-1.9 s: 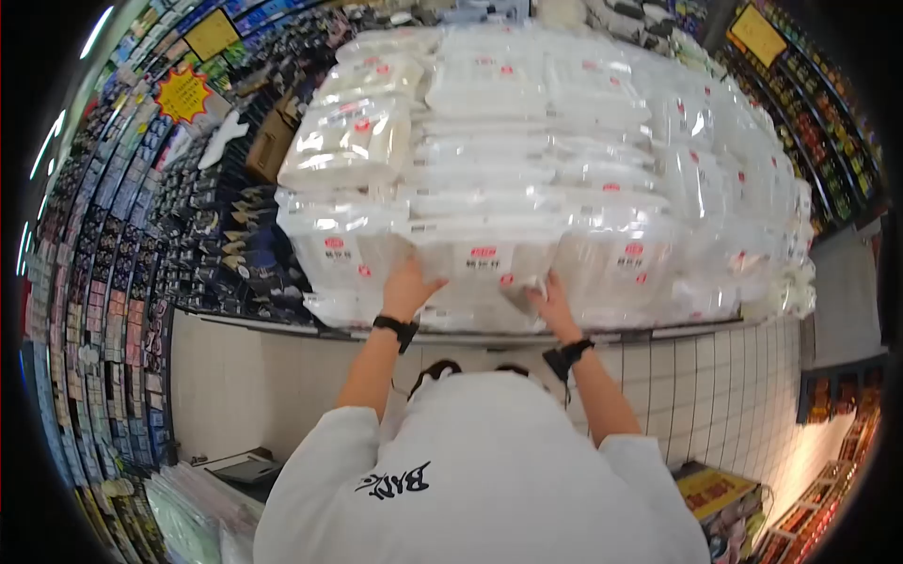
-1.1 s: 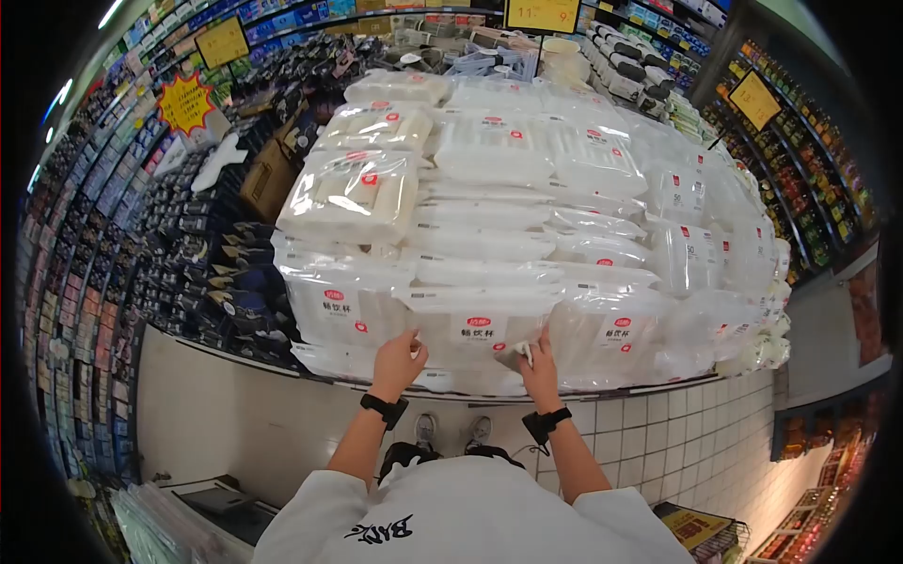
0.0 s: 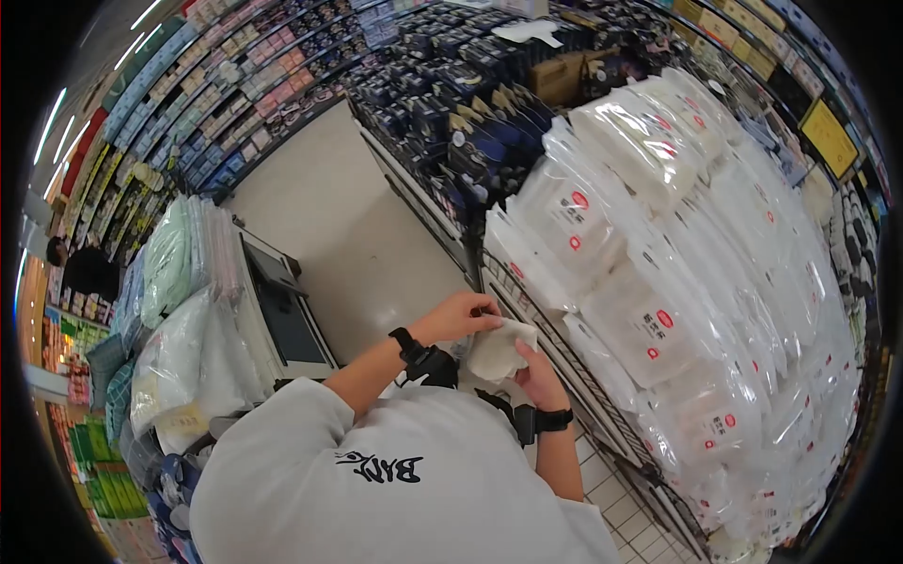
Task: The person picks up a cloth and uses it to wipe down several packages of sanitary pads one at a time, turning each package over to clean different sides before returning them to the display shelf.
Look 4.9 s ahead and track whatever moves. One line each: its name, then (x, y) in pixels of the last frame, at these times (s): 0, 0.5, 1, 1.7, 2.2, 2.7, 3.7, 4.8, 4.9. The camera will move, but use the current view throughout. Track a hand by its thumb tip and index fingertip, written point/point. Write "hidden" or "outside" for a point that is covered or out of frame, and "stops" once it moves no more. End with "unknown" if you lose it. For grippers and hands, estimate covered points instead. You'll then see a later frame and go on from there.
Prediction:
white folded cloth: (499, 350) (364, 228) (313, 173) (354, 95) (374, 96) (379, 51) (383, 41) (356, 36) (350, 42)
navy sanitary pad package: hidden hidden hidden (357, 78) (374, 82) (368, 55) (381, 46) (371, 39) (367, 34)
left hand: (497, 322)/(495, 318) (346, 233)/(355, 232) (303, 177)/(307, 177) (344, 95)/(348, 92) (364, 92)/(375, 82) (363, 65)/(377, 56) (379, 51)/(388, 49) (359, 39)/(373, 42) (363, 31)/(375, 37)
right hand: (519, 339)/(505, 335) (379, 211)/(371, 221) (314, 163)/(320, 169) (354, 89)/(359, 93) (372, 95)/(380, 94) (374, 56)/(383, 47) (375, 49)/(379, 37) (353, 45)/(351, 32) (345, 51)/(344, 39)

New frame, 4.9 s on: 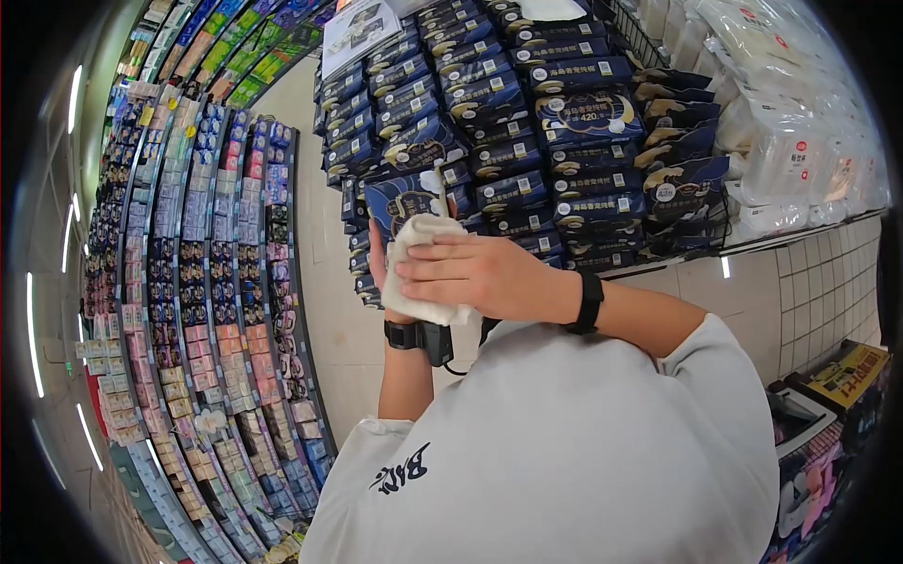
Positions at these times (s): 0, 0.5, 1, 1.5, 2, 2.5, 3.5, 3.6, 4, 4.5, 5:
white folded cloth: (426, 269) (436, 267) (438, 253) (447, 225) (420, 215) (405, 199) (431, 183) (427, 212) (420, 254) (416, 230) (427, 203)
navy sanitary pad package: (411, 219) (399, 225) (388, 231) (439, 247) (436, 254) (432, 246) (441, 240) (441, 248) (423, 231) (430, 252) (439, 258)
left hand: (368, 223)/(424, 203) (371, 240)/(412, 208) (362, 242)/(394, 215) (403, 219)/(433, 202) (382, 229)/(413, 204) (381, 231)/(407, 207) (390, 218)/(416, 187) (391, 226)/(408, 195) (399, 247)/(405, 215) (371, 233)/(410, 201) (368, 226)/(423, 200)
right hand: (446, 291)/(406, 282) (457, 279)/(416, 277) (464, 269)/(421, 256) (467, 245)/(431, 223) (449, 246)/(406, 221) (433, 220)/(390, 195) (453, 203)/(421, 174) (445, 230)/(411, 212) (446, 268)/(400, 256) (436, 259)/(396, 249) (455, 231)/(417, 213)

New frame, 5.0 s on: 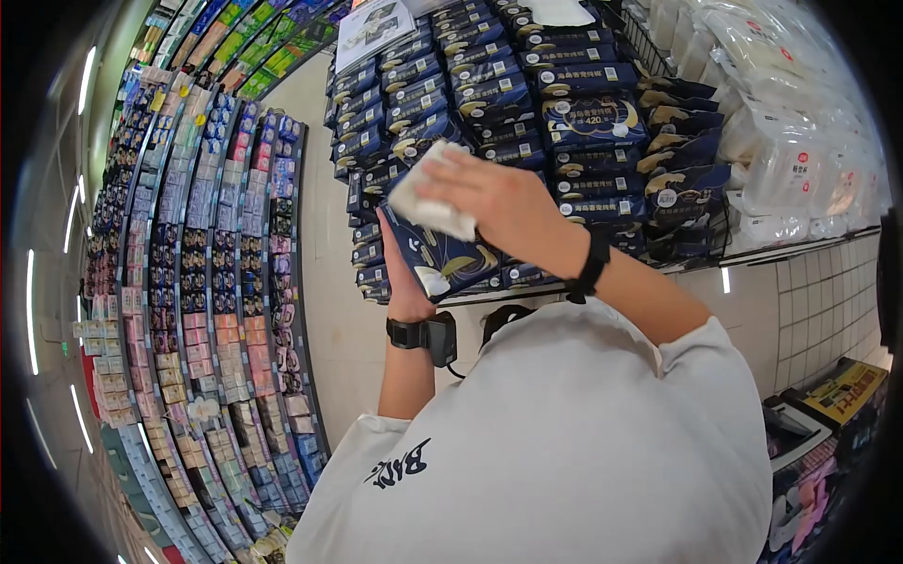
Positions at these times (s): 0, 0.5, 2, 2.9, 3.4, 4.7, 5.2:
white folded cloth: (433, 190) (432, 197) (330, 257) (376, 232) (398, 237) (482, 292) (487, 308)
navy sanitary pad package: (442, 247) (432, 248) (353, 238) (334, 251) (386, 280) (451, 250) (388, 225)
left hand: (374, 213)/(429, 192) (383, 239)/(404, 204) (322, 239)/(349, 225) (321, 269)/(326, 227) (379, 262)/(391, 248) (443, 260)/(443, 236) (373, 236)/(371, 221)
right hand: (459, 219)/(423, 200) (460, 215)/(424, 191) (348, 283)/(329, 276) (355, 255)/(374, 216) (391, 260)/(403, 237) (481, 295)/(485, 281) (492, 310)/(496, 299)

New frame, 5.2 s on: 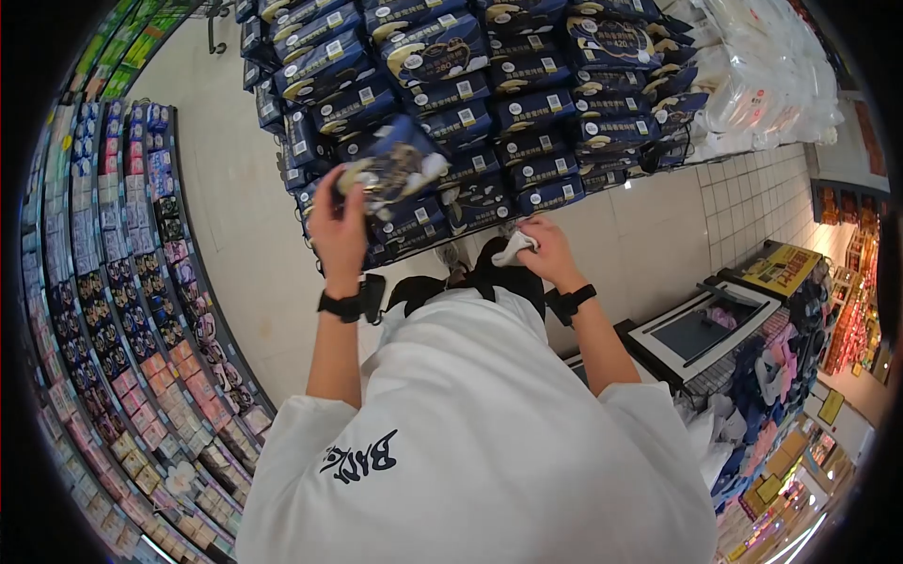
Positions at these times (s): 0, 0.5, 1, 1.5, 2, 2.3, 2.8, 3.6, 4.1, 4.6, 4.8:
white folded cloth: (514, 247) (516, 261) (509, 235) (490, 223) (494, 64) (505, 78) (389, 205) (396, 238) (589, 144) (676, 165) (684, 155)
navy sanitary pad package: (394, 166) (479, 205) (476, 197) (472, 191) (486, 208) stops
navy sanitary pad package: (435, 52) (435, 52) (435, 52) (435, 52) (435, 46) (424, 72) (405, 124) (389, 232) (494, 169) (577, 162) (589, 155)
left hand: (366, 187)/(355, 168) (458, 207)/(447, 189) (461, 232)/(461, 195) (468, 229)/(472, 198) (421, 75)/(391, 65) (452, 96)/(401, 68) (393, 184)/(356, 149) (408, 247)/(384, 211) (505, 218)/(483, 165) (590, 192)/(592, 139) (606, 182)/(603, 139)
right hand: (521, 248)/(520, 234) (525, 260)/(515, 241) (516, 247)/(512, 225) (504, 226)/(502, 208) (506, 66)/(495, 40) (514, 72)/(498, 56) (430, 213)/(370, 191) (431, 252)/(376, 225) (583, 176)/(576, 131) (669, 190)/(674, 156) (679, 180)/(685, 145)

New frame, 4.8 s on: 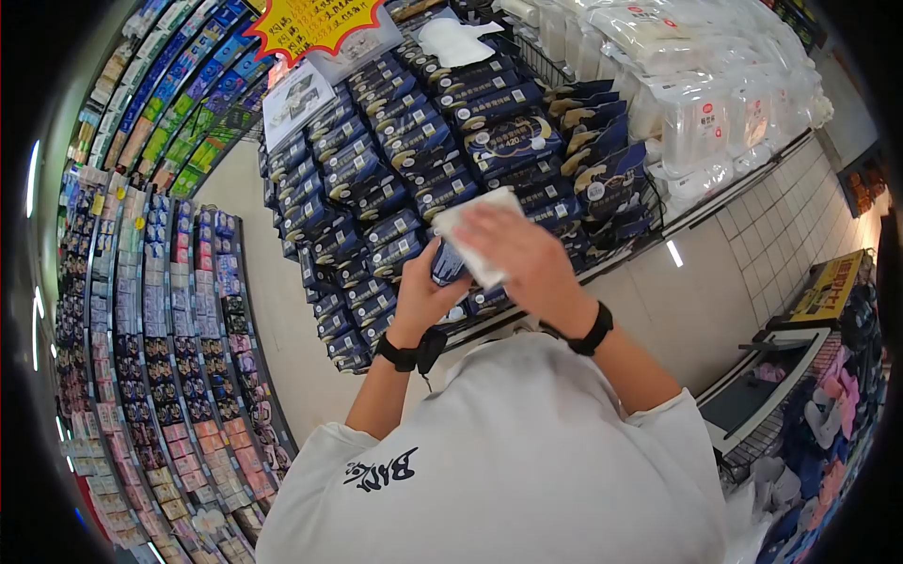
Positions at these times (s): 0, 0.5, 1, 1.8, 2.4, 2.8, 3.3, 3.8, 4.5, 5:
white folded cloth: (480, 235) (471, 238) (417, 287) (358, 342) (325, 320) (321, 325) (373, 280) (387, 252) (359, 296) (385, 287)
navy sanitary pad package: (454, 258) (439, 259) (410, 282) (334, 333) (329, 346) (339, 345) (339, 304) (375, 304) (355, 321) (342, 292)
left hand: (466, 277)/(459, 242) (417, 239)/(448, 227) (373, 278)/(407, 259) (332, 350)/(317, 312) (299, 356)/(315, 331) (303, 335)/(318, 315) (306, 313)/(317, 290) (376, 316)/(366, 310) (333, 320)/(343, 305) (337, 320)/(330, 305)
right hand: (496, 257)/(461, 229) (487, 262)/(462, 219) (431, 294)/(394, 284) (376, 351)/(337, 352) (351, 330)/(308, 316) (349, 329)/(308, 322) (380, 296)/(358, 270) (391, 267)/(378, 246) (387, 306)/(347, 288) (392, 293)/(370, 274)

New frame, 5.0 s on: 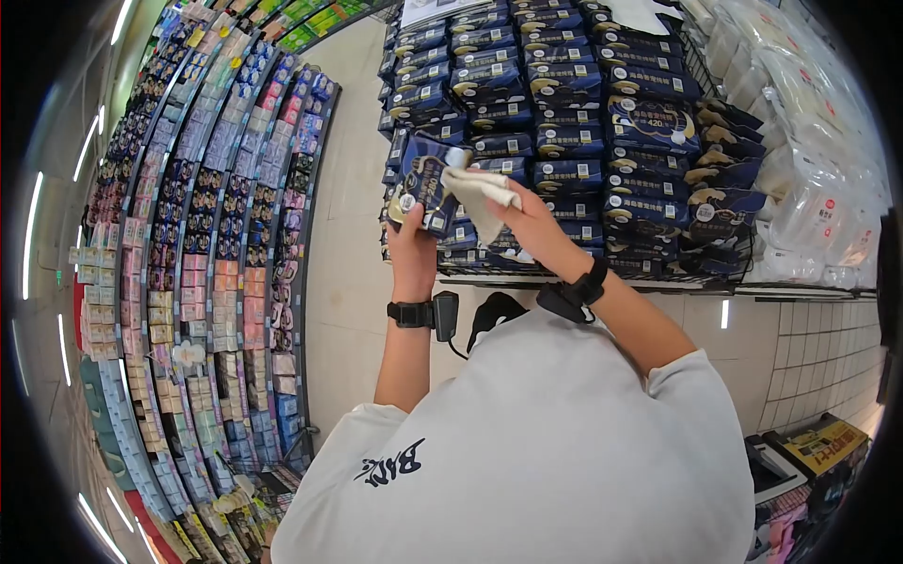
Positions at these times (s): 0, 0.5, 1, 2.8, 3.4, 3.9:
white folded cloth: (480, 196) (468, 192) (437, 201) (420, 222) (424, 230) (458, 222)
navy sanitary pad package: (429, 183) (450, 239) (447, 243) (382, 231) (372, 231) (424, 223)
left hand: (413, 208)/(412, 191) (418, 226)/(433, 216) (417, 218)/(448, 207) (340, 231)/(383, 201) (343, 233)/(361, 199) (432, 240)/(408, 193)
right hand: (485, 204)/(470, 176) (487, 206)/(460, 172) (458, 226)/(423, 213) (439, 254)/(410, 256) (446, 243)/(412, 229) (448, 197)/(437, 198)

